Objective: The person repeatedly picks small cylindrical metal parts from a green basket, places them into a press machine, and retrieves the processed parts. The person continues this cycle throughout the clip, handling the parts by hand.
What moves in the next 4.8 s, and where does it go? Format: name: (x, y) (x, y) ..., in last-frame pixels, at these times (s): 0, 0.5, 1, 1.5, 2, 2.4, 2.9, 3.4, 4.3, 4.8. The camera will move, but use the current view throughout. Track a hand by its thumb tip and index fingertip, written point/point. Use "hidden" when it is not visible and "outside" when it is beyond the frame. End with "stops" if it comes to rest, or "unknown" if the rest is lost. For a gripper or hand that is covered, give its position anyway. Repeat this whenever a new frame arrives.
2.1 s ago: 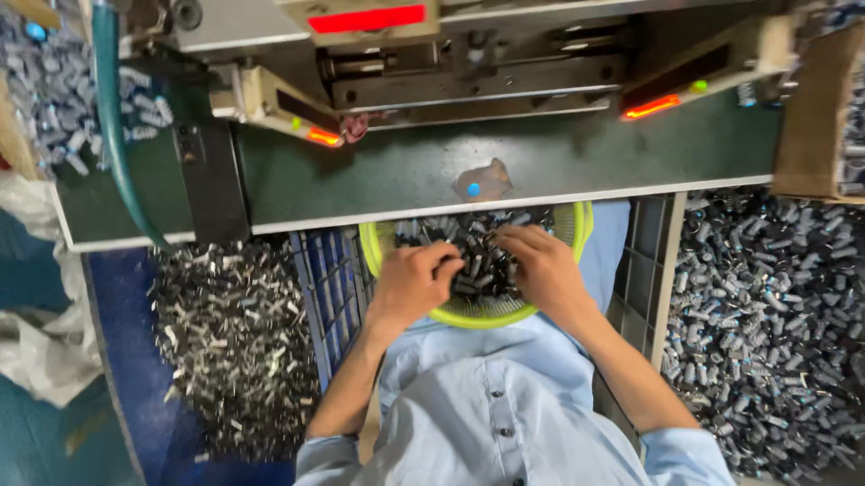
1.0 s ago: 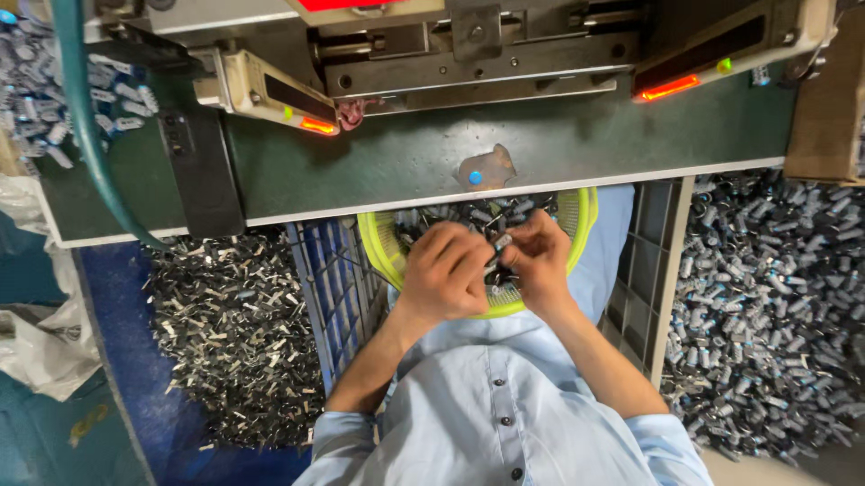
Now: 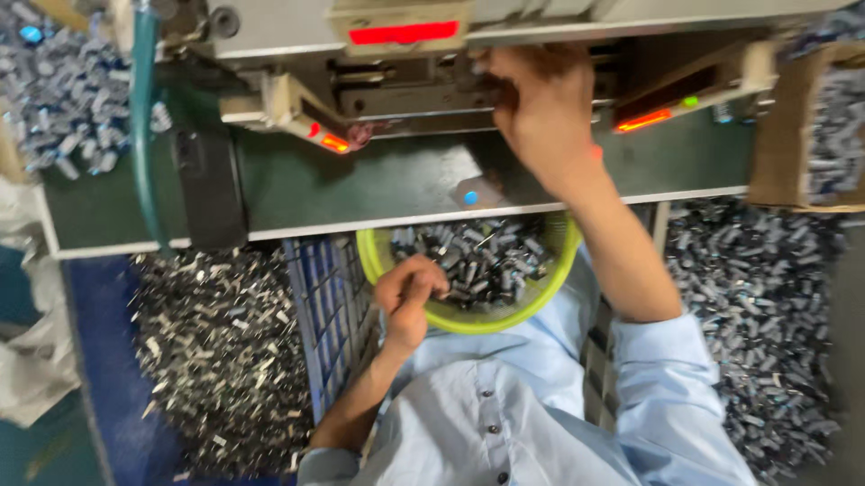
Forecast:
small grey cylindrical part: hidden (452, 273) (463, 262) (501, 221) (472, 56) (471, 64) (471, 64) hidden hidden hidden
small grey cylindrical part: hidden hidden hidden hidden hidden hidden hidden hidden (522, 232) (487, 59)
left hand: (427, 277)/(436, 287) (445, 275)/(441, 265) (458, 283)/(461, 284) (260, 321)/(324, 363) (427, 297)/(430, 294) (486, 257)/(476, 256) (480, 262)/(474, 261) (421, 312)/(421, 306) (466, 285)/(459, 278) (429, 258)/(439, 269)
right hand: (507, 86)/(489, 63) (458, 281)/(457, 268) (461, 269)/(472, 251) (500, 223)/(526, 216) (497, 77)/(479, 59) (558, 225)/(556, 225) (526, 252)/(514, 234) (516, 244)/(513, 228) (512, 236)/(532, 223) (515, 63)/(500, 50)

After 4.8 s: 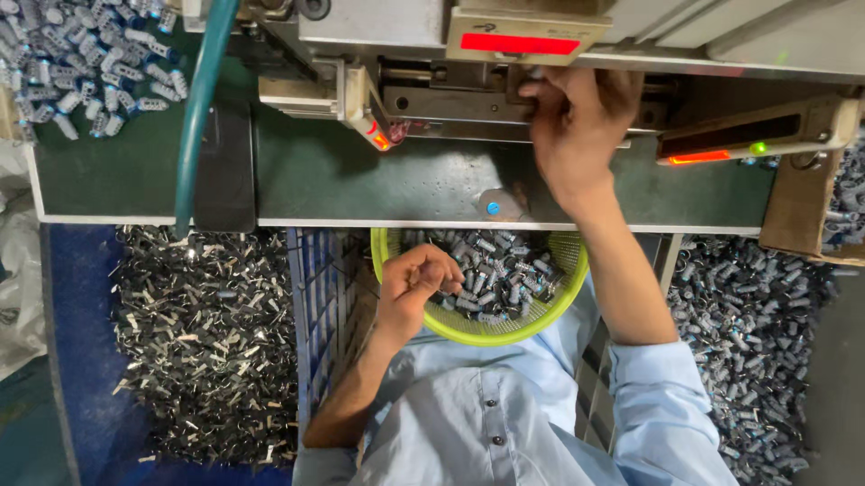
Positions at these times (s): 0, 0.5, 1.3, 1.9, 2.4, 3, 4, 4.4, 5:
small grey cylindrical part: hidden (479, 274) (528, 247) (506, 82) (496, 89) hidden hidden hidden hidden
left hand: (444, 265)/(451, 277) (470, 275)/(463, 274) (322, 376)/(325, 357) (479, 284)/(494, 273) (462, 297)/(481, 286) (492, 292)/(489, 275) (451, 281)/(456, 286) (434, 293)/(448, 309) (484, 286)/(479, 275)
right hand: (562, 81)/(552, 66) (485, 281)/(488, 254) (522, 242)/(547, 237) (533, 108)/(522, 84) (499, 286)/(503, 276) (503, 285)/(527, 280) (556, 127)/(562, 117) (553, 103)/(538, 95) (510, 284)/(520, 283)

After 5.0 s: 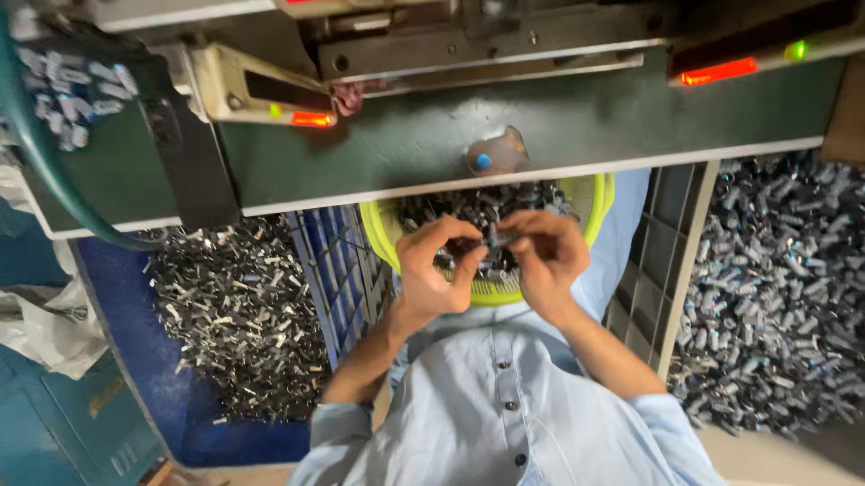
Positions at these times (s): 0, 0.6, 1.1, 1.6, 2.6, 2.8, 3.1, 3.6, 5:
small grey cylindrical part: (500, 238) (532, 199) hidden hidden hidden hidden hidden hidden hidden
small grey cylindrical part: hidden hidden hidden hidden (523, 242) (517, 245) (547, 170) outside hidden
left hand: (483, 245)/(475, 234) (346, 346)/(364, 330) (501, 259)/(505, 245) (514, 258)/(516, 242) (513, 258)/(498, 246) (509, 252)/(501, 252) (479, 244)/(476, 237) (464, 249)/(474, 259) (415, 285)/(418, 279)
right hand: (518, 235)/(530, 232) (529, 188)/(555, 175) unknown

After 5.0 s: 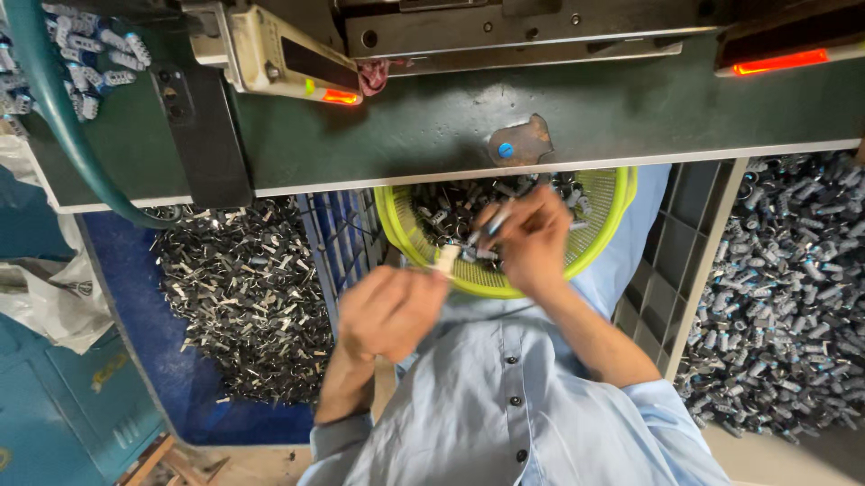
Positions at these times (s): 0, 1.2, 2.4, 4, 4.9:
left hand: (429, 274)/(433, 268) (545, 233)/(542, 225) (506, 247)/(506, 241) (433, 254)/(447, 257) (485, 254)/(501, 239)

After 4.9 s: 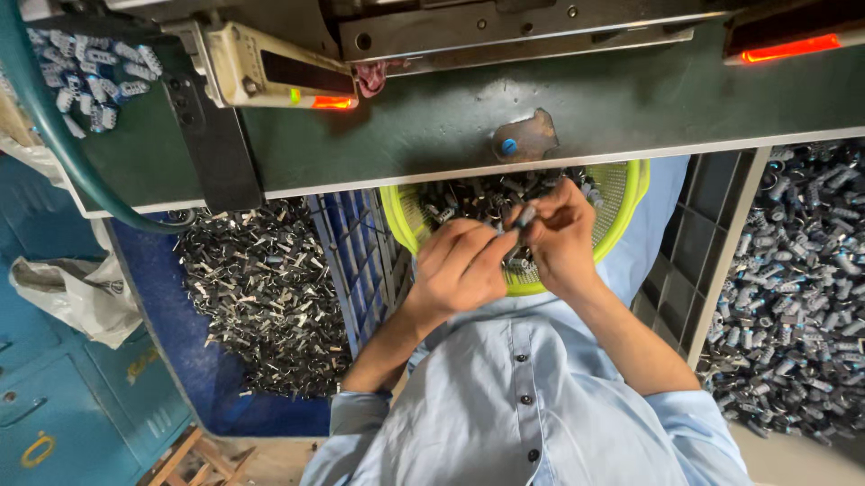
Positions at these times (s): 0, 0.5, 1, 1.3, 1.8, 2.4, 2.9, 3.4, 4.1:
small grey cylindrical part: (524, 217) (547, 22) hidden hidden hidden hidden hidden hidden hidden
small grey cylindrical part: hidden hidden hidden (525, 232) (545, 226) outside hidden hidden hidden
small grey cylindrical part: hidden hidden hidden hidden hidden hidden hidden (497, 219) (576, 49)
left hand: (491, 252)/(506, 237) (510, 257)/(496, 226) (509, 223)/(518, 214) (514, 234)/(514, 217) (528, 242)/(525, 230) (482, 256)/(489, 253) (470, 245)/(474, 254) (504, 229)/(496, 216) (363, 343)/(391, 323)
right hand: (523, 222)/(545, 207) (564, 39)/(570, 25) (579, 41)/(560, 21) (525, 241)/(529, 215) (552, 231)/(575, 222) outside (553, 128)/(538, 126) (525, 226)/(521, 215) (600, 54)/(616, 57)

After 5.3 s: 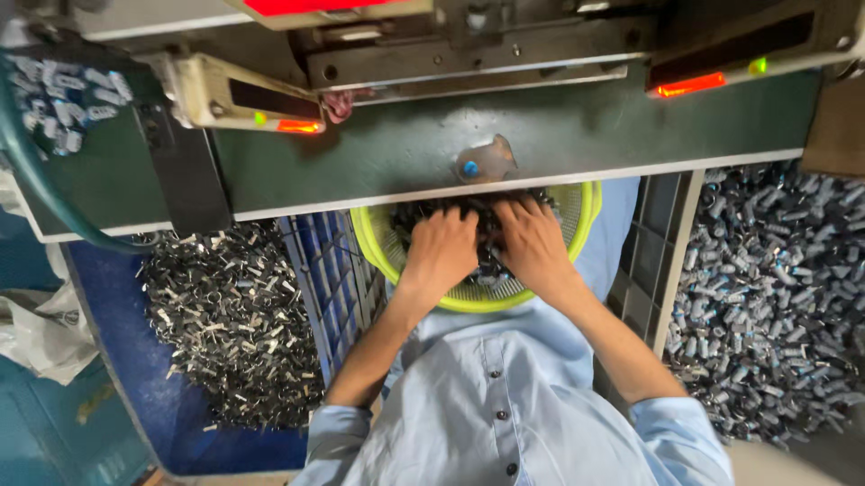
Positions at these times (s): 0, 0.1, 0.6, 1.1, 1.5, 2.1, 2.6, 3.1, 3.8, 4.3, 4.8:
small grey cylindrical part: hidden hidden hidden (505, 248) (520, 233) (534, 76) (508, 50) (481, 23) hidden hidden hidden
thin metal strip: hidden hidden hidden hidden (415, 287) (437, 265) (402, 256) hidden hidden hidden hidden
left hand: (477, 236)/(472, 228) (474, 234)/(476, 226) (463, 256)/(459, 249) (488, 262)/(484, 256) (462, 287)/(424, 290) (463, 261)/(454, 253) (437, 246)/(427, 227) (468, 259)/(466, 260) (472, 286)/(483, 268) (495, 267)/(503, 260) (483, 269)/(483, 235)
right hand: (497, 243)/(495, 206) (501, 249)/(502, 206) (488, 254)/(497, 233) (500, 252)/(525, 240) (516, 226)/(537, 222) (539, 93)/(550, 76) (522, 104)/(510, 109) (498, 252)/(512, 233) (532, 76)/(524, 59) (539, 127)/(519, 92) (499, 275)/(507, 251)

